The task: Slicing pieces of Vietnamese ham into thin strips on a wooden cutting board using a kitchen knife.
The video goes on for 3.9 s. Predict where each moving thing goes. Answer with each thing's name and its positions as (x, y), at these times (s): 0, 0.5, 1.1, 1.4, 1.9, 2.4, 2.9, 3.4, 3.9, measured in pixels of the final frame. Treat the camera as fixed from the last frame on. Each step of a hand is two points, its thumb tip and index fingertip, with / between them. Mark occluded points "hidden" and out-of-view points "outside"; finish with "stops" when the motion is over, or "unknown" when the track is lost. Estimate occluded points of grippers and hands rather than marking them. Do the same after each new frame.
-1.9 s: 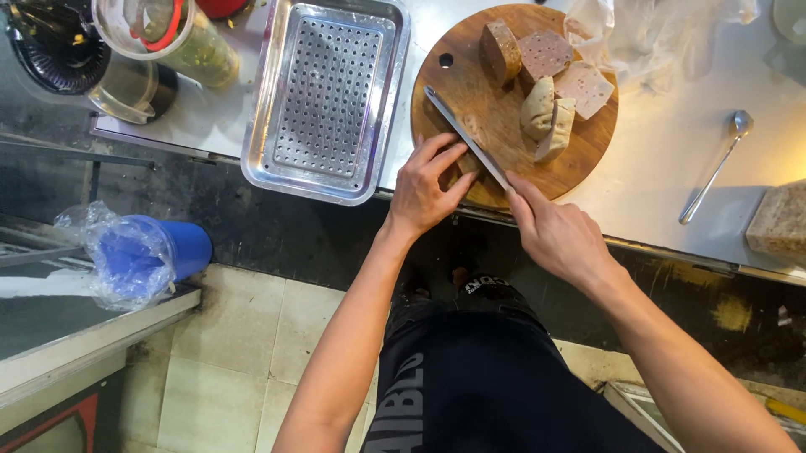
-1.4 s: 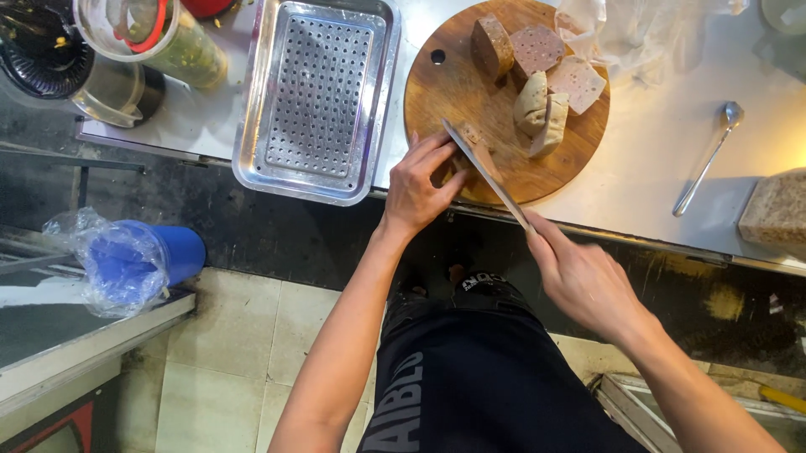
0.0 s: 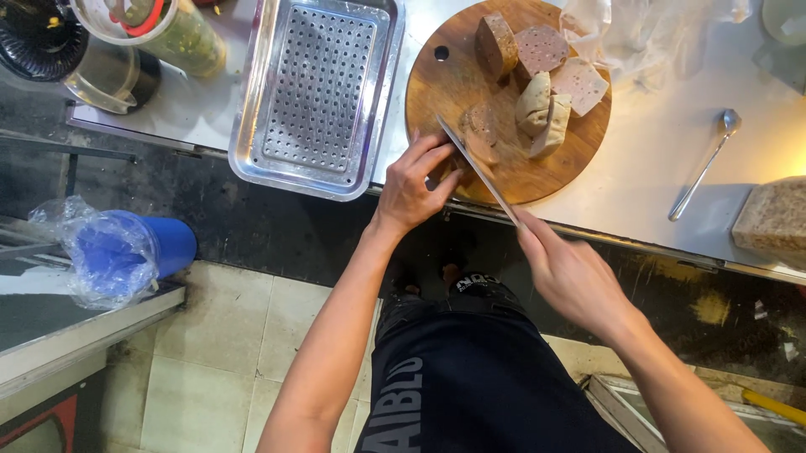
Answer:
kitchen knife with wooden handle: (485, 179) (492, 194) (491, 194) (482, 181) (488, 190) (487, 192) (481, 154) (472, 172) (476, 175)
right hand: (525, 237)/(519, 205) (532, 256)/(532, 229) (532, 254)/(531, 228) (524, 236)/(514, 205) (523, 242)/(520, 219) (526, 247)/(520, 226) (520, 214)/(512, 196) (510, 229)/(503, 208) (509, 233)/(506, 213)

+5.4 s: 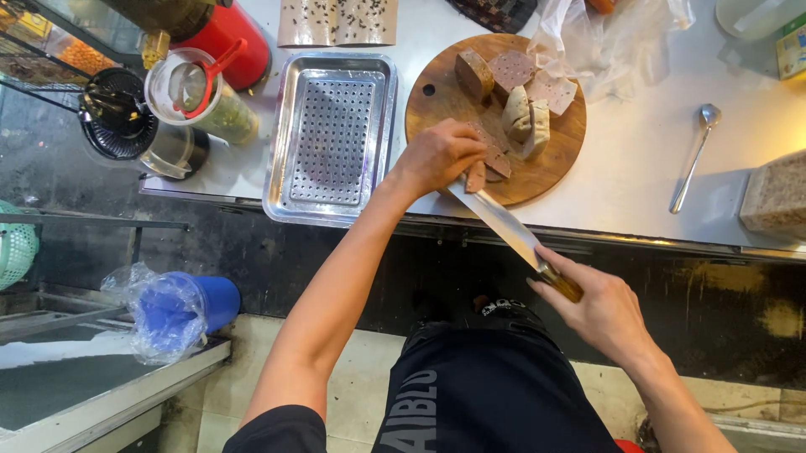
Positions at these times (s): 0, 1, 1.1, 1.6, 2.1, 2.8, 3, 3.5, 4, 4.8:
kitchen knife with wooden handle: (510, 230) (564, 256) (560, 256) (510, 222) (452, 224) (313, 149) (348, 152) (509, 114) (508, 142) (465, 220)
brown ham piece cut into slices: (479, 171) (482, 150) (482, 150) (484, 150) (405, 145) (274, 80) (262, 86) (292, 108) stops
brown-crusted ham chunk: (474, 76) (474, 76) (474, 76) (474, 76) (474, 76) (474, 76) (474, 76) (453, 83) (451, 177) (447, 194)
left hand: (476, 161)/(482, 152) (485, 147)/(465, 119) (515, 155)/(478, 104) (506, 153)/(481, 118) (425, 144)/(418, 123) (291, 87)/(287, 75) (295, 90)/(276, 69) (465, 101)/(431, 47) (467, 203)/(434, 149) (453, 212)/(443, 188)
right hand: (537, 290)/(538, 246) (585, 310)/(568, 296) (587, 309)/(568, 305) (521, 260)/(508, 262) (471, 247)/(450, 237) (332, 181)/(331, 190) (363, 200)/(359, 188) (520, 176)/(507, 159) (523, 211)/(526, 165) (491, 275)/(498, 239)

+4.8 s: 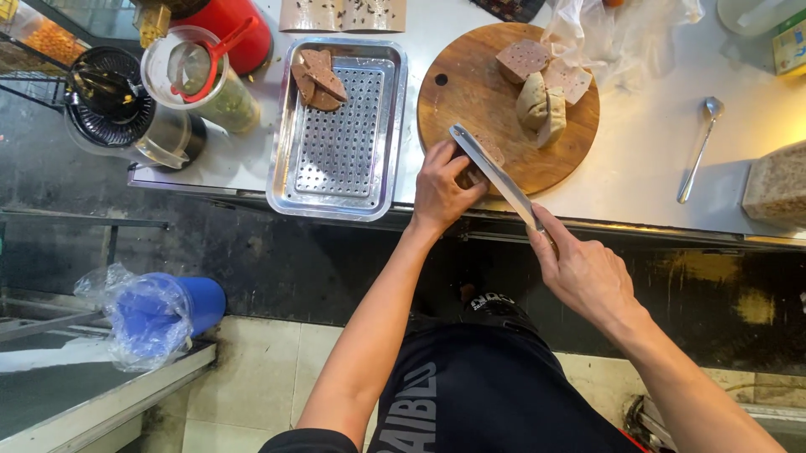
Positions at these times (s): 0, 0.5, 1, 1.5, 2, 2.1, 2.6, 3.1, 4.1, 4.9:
kitchen knife with wooden handle: (504, 186) (484, 161) (511, 207) (507, 203) (485, 169) (495, 184) (483, 169) (503, 200) (485, 165) (480, 175)
brown-crusted ham chunk: (476, 166) (474, 175) (473, 181) (471, 180) (472, 175) (469, 179) (471, 177) (469, 177) (473, 175) (470, 182)
left hand: (485, 183)/(475, 158) (485, 194)/(475, 166) (484, 190)/(470, 169) (483, 193)/(469, 167) (483, 197)/(471, 168) (482, 194)/(470, 165) (480, 197)/(468, 168) (478, 194)/(466, 164) (476, 196)/(466, 162) (474, 203)/(463, 169)
right hand: (534, 237)/(535, 205) (518, 205)/(519, 180) (547, 259)/(547, 231) (543, 255)/(541, 227) (520, 214)/(519, 191) (531, 237)/(530, 209) (519, 218)/(518, 194) (542, 253)/(540, 230) (526, 207)/(521, 194) (516, 220)/(513, 200)

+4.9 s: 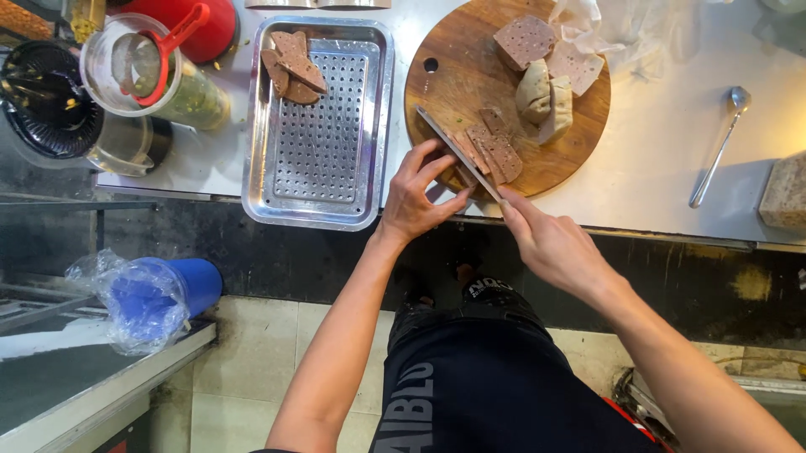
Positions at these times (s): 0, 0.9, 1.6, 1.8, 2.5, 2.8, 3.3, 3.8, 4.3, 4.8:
kitchen knife with wooden handle: (469, 164) (479, 160) (460, 160) (487, 154) (479, 178) (477, 177) (468, 167) (470, 168) (467, 171) (463, 167)
brown-crusted ham chunk: (458, 169) (458, 165) (456, 169) (456, 164) (453, 164) (451, 162) (451, 165) (450, 162) stops
left hand: (464, 194)/(450, 159) (464, 194)/(450, 157) (461, 194)/(444, 157) (462, 193)/(444, 154) (460, 189)/(444, 154) stops
right hand: (509, 212)/(504, 188) (523, 210)/(515, 190) (508, 208)/(496, 190) (523, 207)/(515, 192) (522, 230)/(515, 212) (523, 231)/(514, 209) (515, 218)/(503, 196) (518, 218)/(505, 199) (515, 222)/(503, 202) (503, 214)/(498, 201)

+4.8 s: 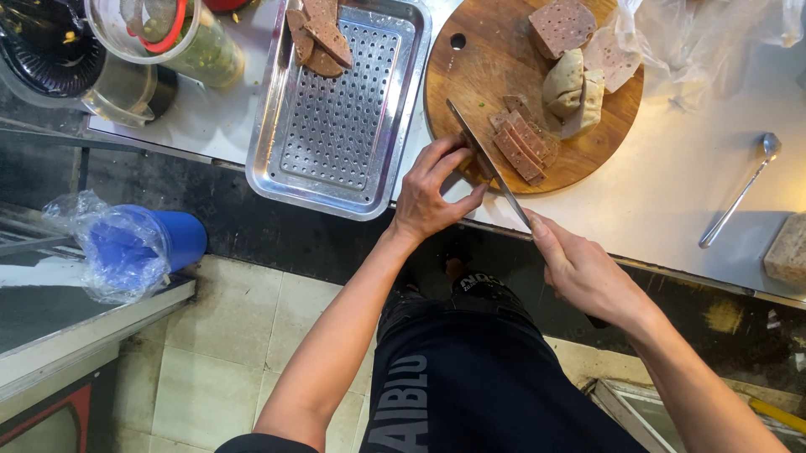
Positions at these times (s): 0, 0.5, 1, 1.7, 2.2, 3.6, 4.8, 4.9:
kitchen knife with wooden handle: (494, 170) (480, 156) (520, 145) (592, 202) (516, 181) (604, 40) (378, 81) (412, 73)
brown-crusted ham chunk: (476, 160) (470, 161) (514, 119) (534, 107) (497, 102) (323, 51) stops
pink peppercorn ham chunk: (562, 26) (562, 26) (562, 26) (562, 26) (562, 26) outside (421, 54) (421, 54)
left hand: (483, 187)/(470, 151) (478, 188)/(463, 152) (500, 134)/(498, 107) (515, 82)/(497, 52) (519, 111)/(504, 72) (496, 17)/outside (286, 4)/outside (291, 12)/outside
right hand: (529, 223)/(522, 209) (521, 211)/(504, 193) (543, 204)/(552, 164) (616, 254)/(588, 233) (537, 215)/(514, 213) (631, 111)/(593, 112) (423, 110)/(409, 124) (455, 114)/(439, 127)

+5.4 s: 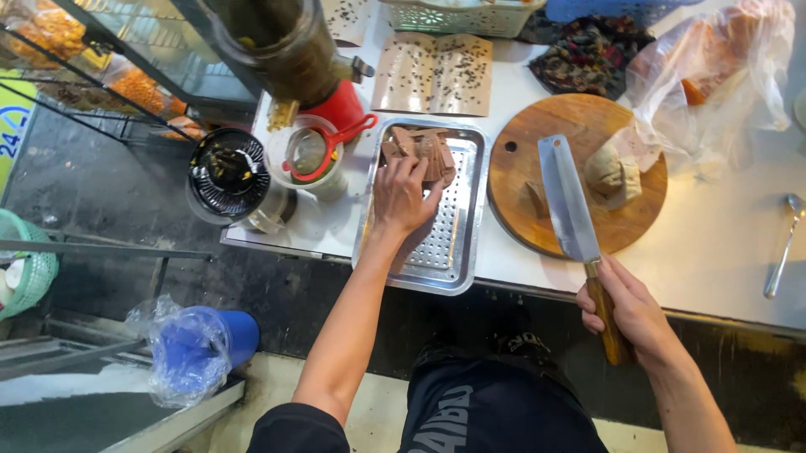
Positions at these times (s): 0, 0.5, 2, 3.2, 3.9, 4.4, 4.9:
kitchen knife with wooden handle: (573, 216) (591, 200) (578, 250) (569, 229) (571, 231) (591, 277) (591, 270)
brown-crusted ham chunk: (432, 156) (486, 165) stops
pink peppercorn ham chunk: (538, 199) (547, 192) (552, 235) stops
left hand: (438, 182)/(425, 161) (554, 206)/(535, 164) (556, 243)/(552, 222) stops
right hand: (599, 263)/(579, 271) (616, 254)/(612, 231) (611, 310)/(615, 280) (602, 283)/(601, 260) (605, 287)/(603, 265) (628, 344)/(626, 315) (632, 340)/(629, 308)

